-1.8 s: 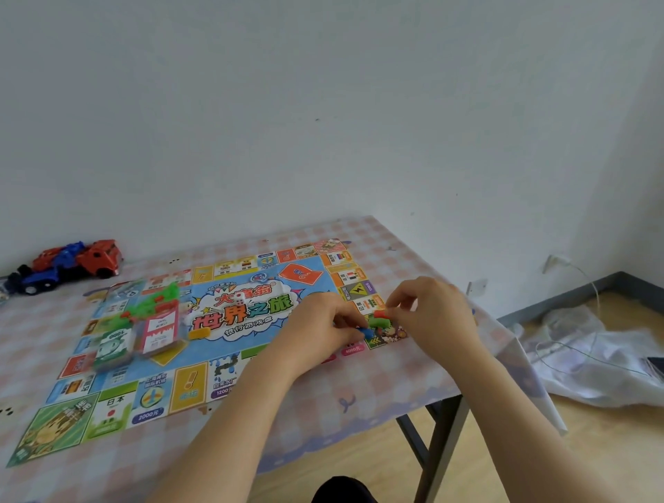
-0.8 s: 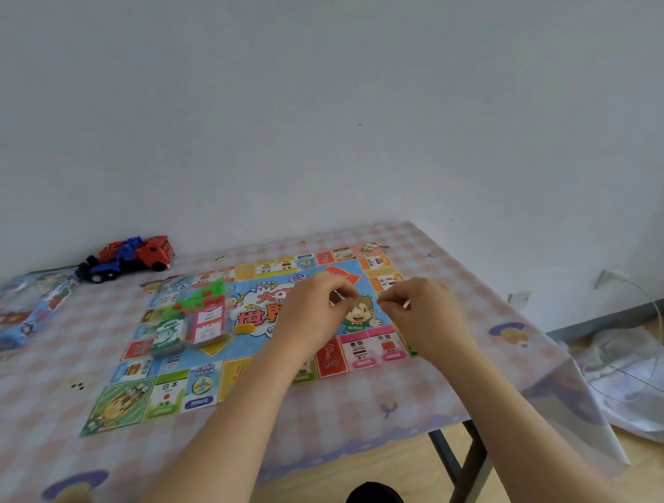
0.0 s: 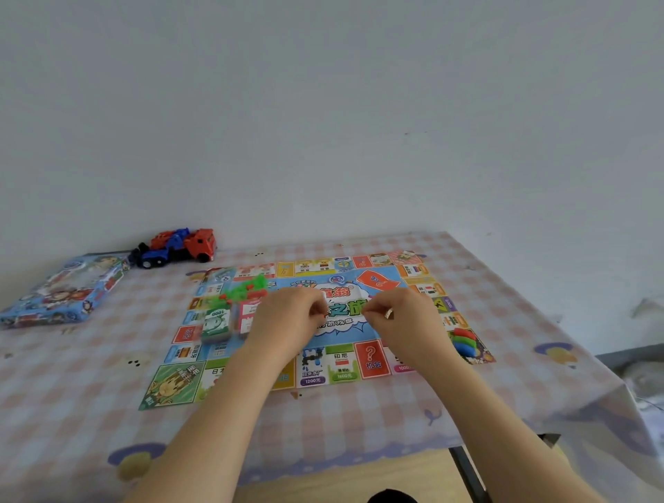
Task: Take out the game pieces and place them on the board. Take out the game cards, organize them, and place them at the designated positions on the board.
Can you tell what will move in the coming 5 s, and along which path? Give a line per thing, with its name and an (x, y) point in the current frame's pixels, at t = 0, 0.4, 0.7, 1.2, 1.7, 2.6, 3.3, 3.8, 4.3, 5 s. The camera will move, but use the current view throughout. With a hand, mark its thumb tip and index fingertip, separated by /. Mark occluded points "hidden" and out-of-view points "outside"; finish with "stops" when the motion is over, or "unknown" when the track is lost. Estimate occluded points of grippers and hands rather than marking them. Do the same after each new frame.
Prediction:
clear plastic tray with play money and houses: (234, 307) (234, 307) (234, 307) (234, 307) (234, 307) (234, 307) (234, 307) (234, 307) (233, 292) (224, 291)
pink-topped stack of property cards: (249, 314) (249, 314) (249, 314) (249, 314) (249, 314) (249, 314) (249, 314) (249, 314) (253, 303) (241, 296)
left hand: (326, 310)/(331, 308) (383, 322)/(388, 313) (370, 317)/(377, 314) (386, 325)/(384, 321) (456, 353)/(458, 345) (389, 291)/(389, 290) (202, 279)/(205, 271) (207, 281)/(201, 269) (224, 283)/(238, 286) (221, 288)/(233, 290)
right hand: (371, 305)/(360, 309) (410, 308)/(392, 306) (404, 310)/(389, 308) (437, 301)/(422, 299) (472, 318)/(460, 318) (429, 300)/(417, 299) (264, 291)/(269, 279) (264, 296)/(261, 275) (265, 283)/(257, 274) (221, 304)/(241, 276)

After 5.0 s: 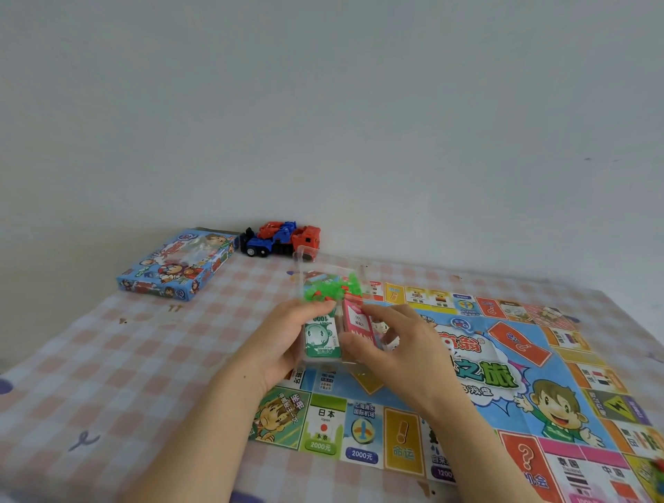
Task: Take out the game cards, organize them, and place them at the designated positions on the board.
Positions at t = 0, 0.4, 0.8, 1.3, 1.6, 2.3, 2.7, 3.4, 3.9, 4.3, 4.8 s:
clear plastic tray with play money and houses: (336, 309) (335, 308) (333, 303) (309, 297) (270, 299) (249, 311) (239, 318) stops
pink-topped stack of property cards: (358, 323) (359, 323) (370, 310) (378, 292) (347, 305) (295, 295) (359, 290) (392, 284) (406, 296) (405, 299) (401, 299)
left hand: (340, 309)/(347, 311) (338, 306)/(345, 310) (336, 303)/(344, 306) (308, 297)/(306, 298) (255, 286)/(241, 279) (230, 269)/(226, 261) (347, 278)/(354, 286) (381, 287)/(383, 283) (402, 304)/(399, 299) (404, 311)/(403, 292) (401, 303)/(399, 284)
right hand: (342, 333)/(361, 298) (343, 333)/(358, 297) (366, 320)/(367, 302) (377, 305)/(378, 299) (356, 311)/(350, 305) (309, 295)/(302, 288) (382, 295)/(368, 280) (437, 271)/(422, 281) (420, 283)/(421, 287) (417, 283)/(417, 288) (417, 289)/(422, 289)

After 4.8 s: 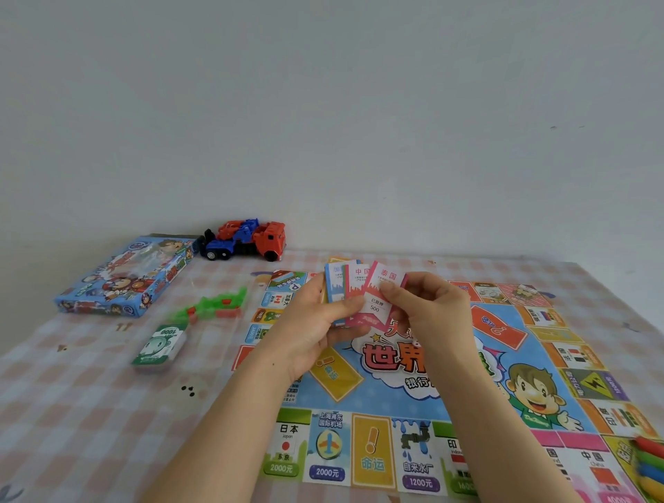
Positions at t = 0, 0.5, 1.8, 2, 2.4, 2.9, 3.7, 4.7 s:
left hand: (367, 298)/(365, 278) (362, 287)/(366, 282) (361, 291)/(354, 281) (350, 279)/(353, 275) (345, 273)/(351, 272) (346, 274)/(353, 280) (352, 286)/(341, 278) (348, 279)/(345, 281)
right hand: (383, 282)/(387, 281) (376, 281)/(381, 285) (373, 284)/(375, 287) (378, 282)/(380, 285) (378, 280)/(381, 284) (378, 280)/(381, 282) (376, 281)/(377, 287) (370, 286)/(370, 288)

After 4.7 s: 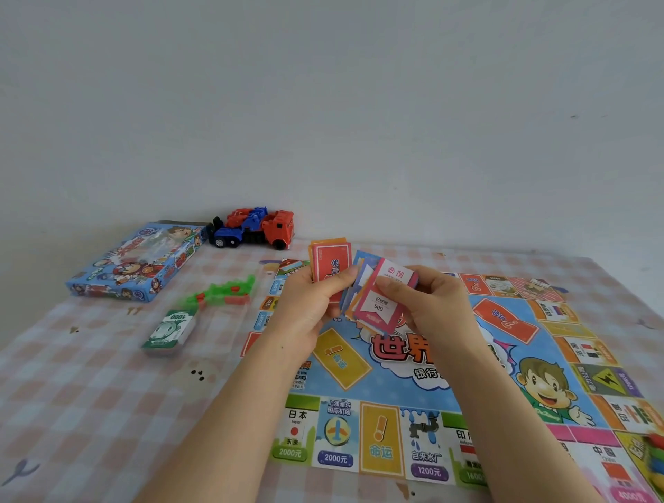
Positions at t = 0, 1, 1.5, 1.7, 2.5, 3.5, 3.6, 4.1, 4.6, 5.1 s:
clear plastic tray with play money and houses: (203, 316) (203, 316) (203, 316) (203, 316) (203, 316) (203, 316) (203, 316) (203, 316) (158, 343) (143, 346)
pink-topped stack of property cards: (380, 294) (387, 278) (372, 313) (372, 314) (370, 315) (327, 274) (294, 282) (137, 340) (108, 307) (214, 265)
stack of red question-mark cards: (332, 268) (324, 314) stops
left hand: (359, 268)/(355, 270) (370, 270)/(363, 266) (369, 308)/(373, 294) (371, 299)/(374, 302) (372, 295)/(364, 303) (313, 257)/(315, 262) (288, 264)/(291, 267) (125, 323)/(124, 321) (96, 291)/(86, 298) (202, 248)/(202, 254)
right hand: (381, 276)/(381, 278) (391, 268)/(393, 275) (384, 278)/(386, 307) (388, 288)/(385, 310) (385, 287)/(383, 313) (362, 253)/(353, 248) (329, 260)/(319, 256) (213, 367)/(211, 341) (176, 392)/(169, 379) (271, 290)/(255, 289)

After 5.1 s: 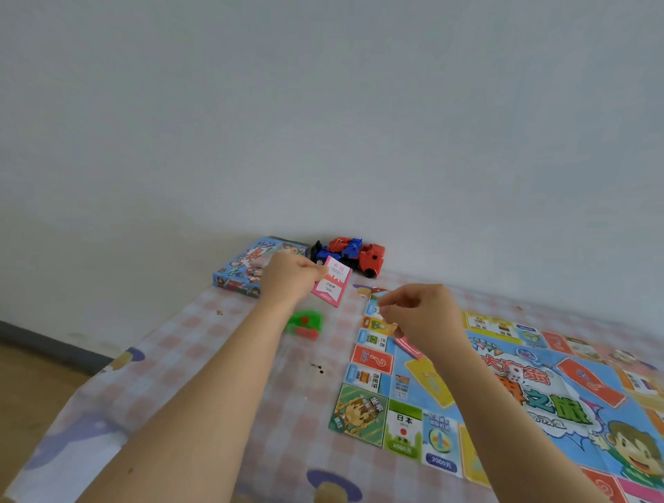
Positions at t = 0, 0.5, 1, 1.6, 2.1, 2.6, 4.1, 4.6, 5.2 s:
pink-topped stack of property cards: (333, 281) (353, 287) (345, 292) (340, 290) stops
stack of red question-mark cards: (408, 345) (408, 345) (408, 345) (408, 345) (430, 331) (433, 330) (462, 321) (486, 332) (487, 332)
stack of yellow cards: hidden hidden hidden (405, 348) hidden hidden (455, 295) (471, 304) (456, 301)
left hand: (328, 266)/(324, 270) (344, 271)/(340, 281) (332, 278)/(326, 284) (400, 290)/(397, 291) (444, 344)/(412, 326) (443, 344)/(420, 312) (459, 322)/(467, 320) (482, 321)/(483, 323) (476, 318)/(472, 314)
right hand: (388, 310)/(378, 306) (392, 291)/(380, 289) (380, 291)/(369, 285) (462, 305)/(448, 300) (475, 331)/(460, 328) (474, 327)/(462, 322) (495, 370)/(497, 359) (489, 318)/(493, 327) (487, 313)/(490, 321)

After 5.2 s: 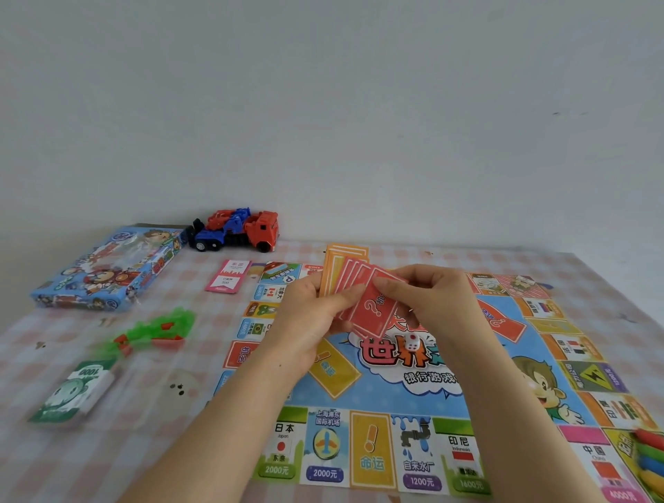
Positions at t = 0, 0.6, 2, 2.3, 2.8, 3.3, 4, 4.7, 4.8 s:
stack of red question-mark cards: (371, 299) (372, 296) (375, 287) (369, 285) (374, 316) (374, 316) (373, 293) (363, 283) (355, 291)
stack of yellow cards: (341, 265) (331, 267) (330, 315) stops
left hand: (366, 282)/(362, 277) (353, 273)/(357, 275) (336, 273)/(317, 249) (360, 289)/(362, 285) (359, 285)/(361, 294) (354, 288)/(352, 293) (355, 279)/(354, 282) (344, 269)/(345, 272) (345, 265)/(345, 268)
right hand: (376, 273)/(380, 281) (383, 272)/(386, 278) (385, 275)/(390, 278) (380, 273)/(386, 280) (390, 282)/(386, 296) (389, 284)/(387, 287) (397, 259)/(395, 258) (385, 276)/(380, 281) (379, 282)/(374, 288)

